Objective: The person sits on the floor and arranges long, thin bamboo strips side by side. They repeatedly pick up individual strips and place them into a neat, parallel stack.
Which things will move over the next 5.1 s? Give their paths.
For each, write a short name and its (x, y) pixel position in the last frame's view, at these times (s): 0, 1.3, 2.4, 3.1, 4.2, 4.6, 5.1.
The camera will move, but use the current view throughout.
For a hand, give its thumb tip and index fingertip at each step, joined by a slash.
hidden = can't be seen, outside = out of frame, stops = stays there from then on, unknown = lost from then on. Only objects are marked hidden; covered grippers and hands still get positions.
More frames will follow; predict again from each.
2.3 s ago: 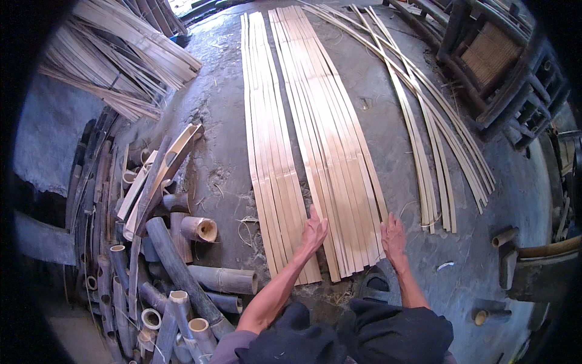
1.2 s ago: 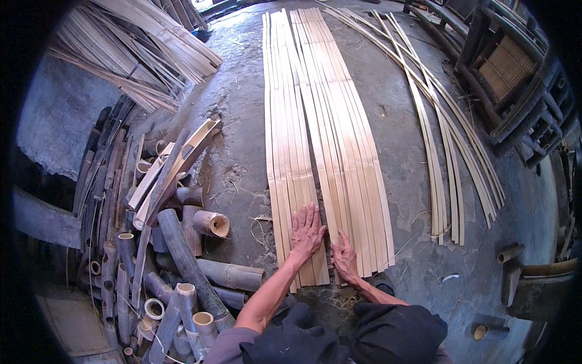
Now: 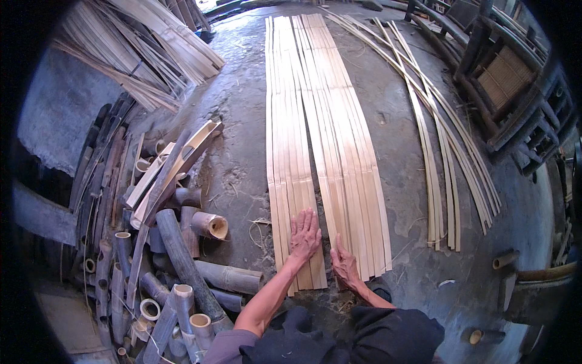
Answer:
long pale bamboo strip: (269, 147) (265, 157) (258, 153) (310, 137) (388, 146) (383, 147) (383, 152)
left hand: (320, 231)/(314, 212) (273, 216)/(273, 212) (268, 204)/(255, 196) (325, 203)/(311, 193) (337, 243)/(334, 222) unknown
right hand: (333, 251)/(338, 233) (310, 270)/(306, 261) (313, 272)/(309, 265) (327, 258)/(329, 247) (397, 238)/(401, 227) (391, 232)/(395, 220) (387, 234)/(393, 222)

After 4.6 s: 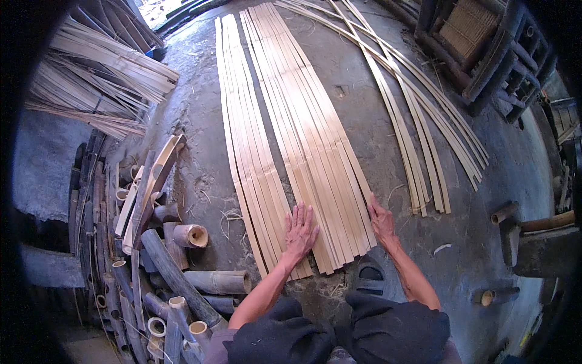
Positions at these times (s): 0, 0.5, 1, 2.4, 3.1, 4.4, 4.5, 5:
long pale bamboo strip: (228, 144) (228, 144) (228, 144) (249, 134) (264, 134) (335, 120) stops
right hand: (371, 206)/(373, 193) (368, 208)/(372, 195) (342, 232)/(342, 219) (304, 261)/(299, 250) (309, 258)/(309, 257) (371, 218)/(372, 205) (372, 221)/(372, 208) (374, 216)/(374, 206)

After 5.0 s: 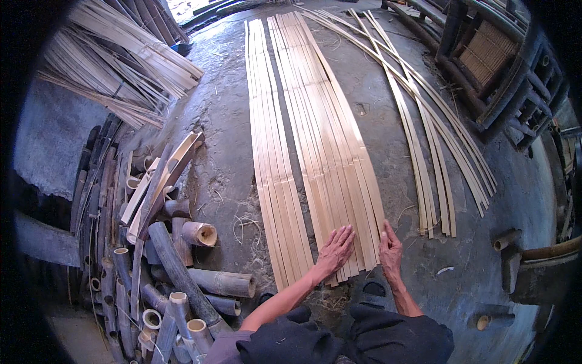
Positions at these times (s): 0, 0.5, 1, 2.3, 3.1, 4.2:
left hand: (352, 249)/(353, 232) (351, 250)/(353, 232) (348, 251)/(352, 232) (345, 244)/(346, 227) (274, 228)/(265, 219) (274, 231)/(264, 221)
right hand: (383, 234)/(384, 224) (395, 228)/(396, 218) (391, 230)/(393, 217) (394, 229)/(400, 216) (322, 242)/(328, 230) (316, 256)/(321, 241)

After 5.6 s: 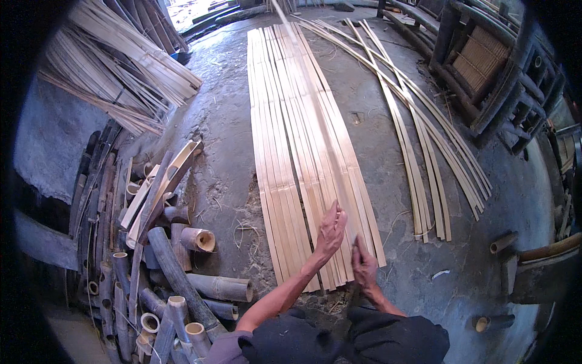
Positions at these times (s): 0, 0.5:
long pale bamboo strip: (326, 138) (361, 146)
left hand: (342, 216)/(336, 204) (339, 254)/(339, 235)
right hand: (355, 249)/(360, 235) (386, 231)/(389, 223)

